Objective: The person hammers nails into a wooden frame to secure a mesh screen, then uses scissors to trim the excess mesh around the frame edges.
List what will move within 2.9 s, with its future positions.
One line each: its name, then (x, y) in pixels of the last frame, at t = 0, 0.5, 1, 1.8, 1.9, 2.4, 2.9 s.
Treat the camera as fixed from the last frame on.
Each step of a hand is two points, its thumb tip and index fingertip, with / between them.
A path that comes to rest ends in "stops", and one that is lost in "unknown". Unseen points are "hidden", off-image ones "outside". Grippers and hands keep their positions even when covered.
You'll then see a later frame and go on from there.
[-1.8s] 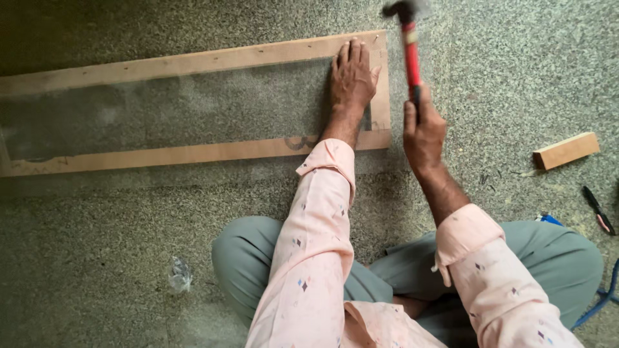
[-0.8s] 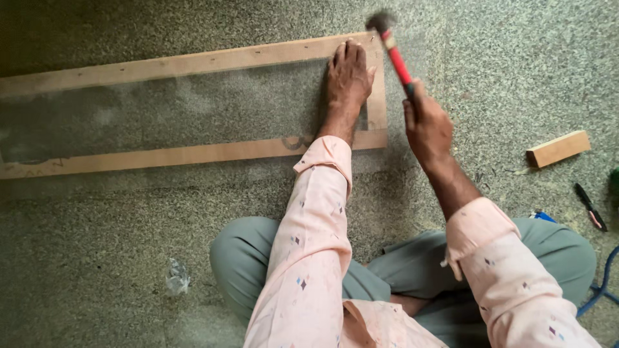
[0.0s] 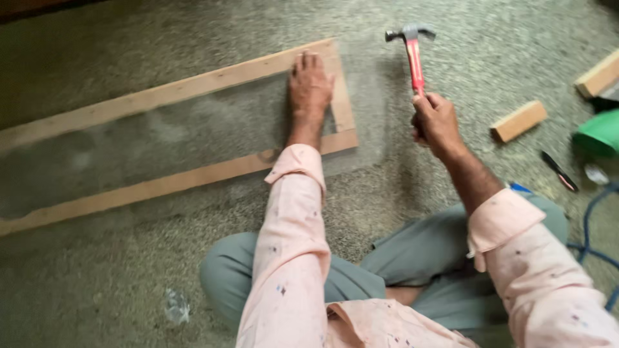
red-handled claw hammer: (416, 72) (442, 106) stops
left hand: (333, 77)/(315, 55) (306, 83)/(290, 67) (289, 100)/(280, 70) (231, 142)/(211, 132) (217, 143)/(197, 133) (316, 177)/(303, 155) (354, 192)/(351, 190)
right hand: (416, 100)/(413, 105) (498, 169)/(559, 124) (599, 248)/outside (569, 287)/(566, 286) (569, 263)/(569, 258) (526, 195)/(527, 190) (581, 227)/(572, 227)

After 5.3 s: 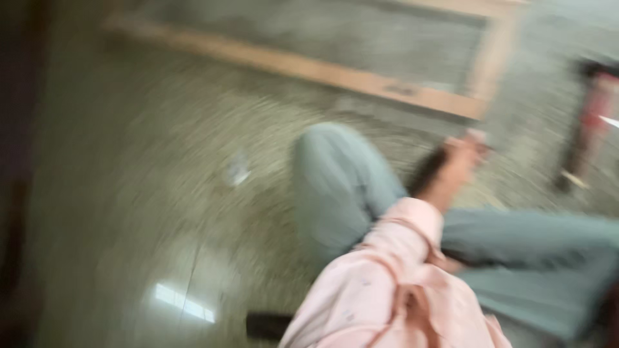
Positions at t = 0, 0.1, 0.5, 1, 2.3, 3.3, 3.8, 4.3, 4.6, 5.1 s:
yellow-handled scissors: hidden outside outside outside (476, 207) (463, 180) stops
grey wire mesh sheet: (324, 31) (324, 31) (324, 31) (324, 31) (320, 38) (327, 41) (329, 42) (331, 43) stops
left hand: (479, 133)/(481, 141) (476, 134)/(477, 143) (474, 135)/(472, 141) (468, 137)/(469, 144) (461, 139)/(459, 143) (462, 140)/(460, 144) stops

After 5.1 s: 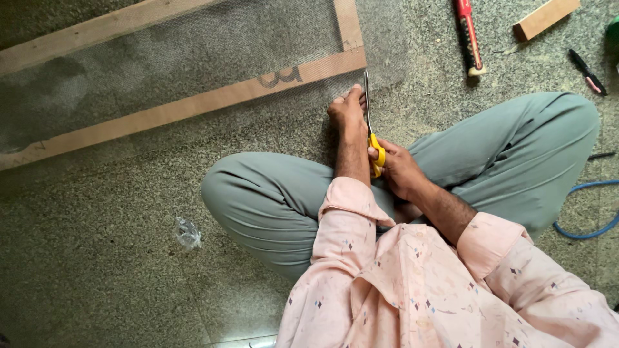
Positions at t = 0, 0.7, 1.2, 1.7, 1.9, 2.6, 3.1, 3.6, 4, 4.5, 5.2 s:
yellow-handled scissors: (370, 131) (371, 127) (369, 120) (369, 112) (370, 111) (370, 114) (370, 114) (370, 118) (376, 114) (386, 105) (388, 105)
grey wire mesh sheet: (185, 62) (183, 62) (181, 63) (182, 64) (185, 66) (187, 68) (192, 65) (194, 64) (195, 64) (200, 56) (204, 56)
left hand: (356, 87)/(357, 89) (355, 88)/(357, 90) (351, 87)/(355, 88) (352, 87)/(357, 90) (353, 87)/(359, 91) (354, 91)/(360, 94) (354, 92)/(356, 94) (355, 94)/(355, 97) (361, 89)/(362, 89) (370, 79)/(377, 76) (372, 80)/(378, 76)
right hand: (370, 150)/(363, 140) (376, 142)/(369, 141) (377, 139)/(367, 137) (378, 127)/(365, 123) (382, 127)/(365, 122) (379, 130)/(365, 125) (376, 132)/(367, 127) (373, 135)/(365, 129) (379, 136)/(380, 122) (392, 126)/(382, 115) (401, 124)/(387, 114)

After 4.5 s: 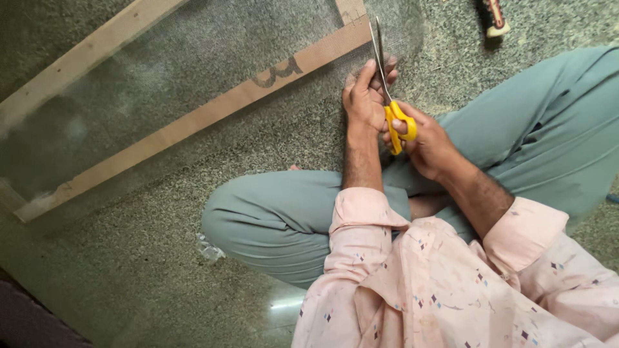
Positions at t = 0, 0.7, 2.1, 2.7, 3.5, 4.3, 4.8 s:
yellow-handled scissors: (389, 97) (391, 97) (387, 100) (396, 107) (395, 129) (380, 102) (382, 113)
grey wire mesh sheet: (184, 72) (187, 73) (186, 72) (184, 77) (185, 80) (180, 82) (176, 85)
left hand: (370, 64)/(378, 58) (372, 65)/(379, 59) (373, 68)/(371, 69) (367, 66)/(372, 67) (361, 74)/(360, 74) (360, 70)/(364, 74) (367, 72)/(370, 71)
right hand: (397, 121)/(386, 107) (406, 118)/(391, 105) (396, 122)/(385, 111) (406, 128)/(392, 122) (403, 147)/(393, 137) (393, 122)/(381, 110) (391, 135)/(384, 121)

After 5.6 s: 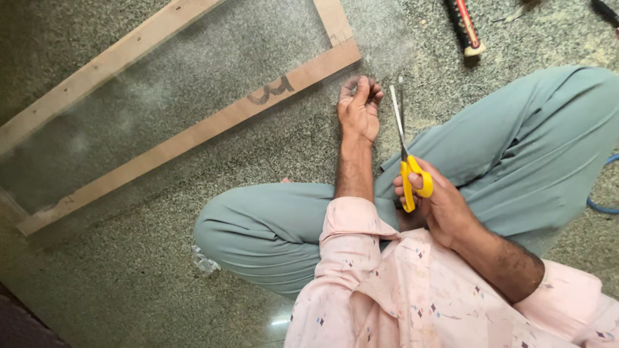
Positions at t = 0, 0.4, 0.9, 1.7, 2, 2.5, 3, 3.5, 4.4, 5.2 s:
yellow-handled scissors: (404, 153) (403, 149) (380, 122) (376, 108) (377, 108) (374, 111) (371, 110) (409, 138) (383, 121) (379, 106)
grey wire mesh sheet: (179, 95) (184, 83) (182, 87) (183, 84) (186, 84) (184, 88) (181, 89) (195, 69) (191, 87) (193, 87)
left hand: (363, 80)/(365, 80) (362, 80)/(366, 77) (361, 79)/(361, 82) (361, 82)/(362, 84) (364, 82)/(362, 82) (363, 81)/(361, 84) (356, 81)/(358, 81) (378, 75)/(378, 74) (366, 75)/(368, 80) (366, 79)/(369, 85)
right hand: (413, 175)/(404, 161) (412, 169)/(403, 156) (393, 142)/(382, 131) (389, 130)/(377, 117) (388, 131)/(378, 115) (383, 134)/(375, 117) (382, 133)/(373, 119) (416, 155)/(410, 143) (396, 141)/(386, 129) (391, 128)/(381, 115)

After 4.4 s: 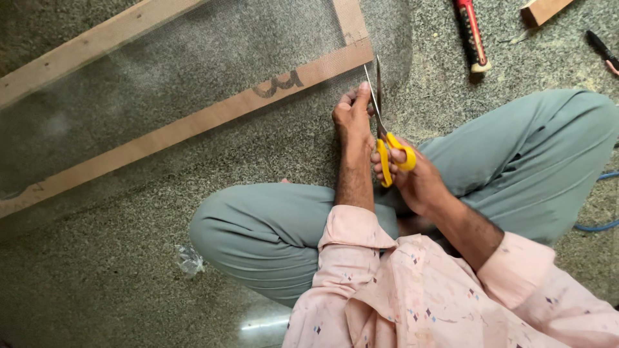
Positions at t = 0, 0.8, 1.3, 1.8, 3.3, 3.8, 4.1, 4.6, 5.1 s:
yellow-handled scissors: (382, 130) (378, 116) (376, 117) (375, 118) outside outside (514, 75) (431, 97) (403, 126)
grey wire mesh sheet: (184, 85) (186, 85) (184, 84) (180, 81) (154, 10) (173, 5) (105, 46) (138, 83) (143, 70)
left hand: (364, 84)/(366, 89) (364, 88)/(366, 94) (366, 88)/(366, 94) (365, 87)/(365, 92) (299, 33)/(298, 33) (304, 24)/(312, 30) (320, 28)/(323, 28) (348, 58)/(340, 52) (362, 57)/(361, 52)
right hand: (395, 151)/(384, 139) (390, 138)/(379, 125) (388, 139)/(377, 126) (385, 139)/(378, 125) outside (573, 105)/outside (494, 130)/(516, 73) (418, 118)/(414, 110) (413, 140)/(397, 141)

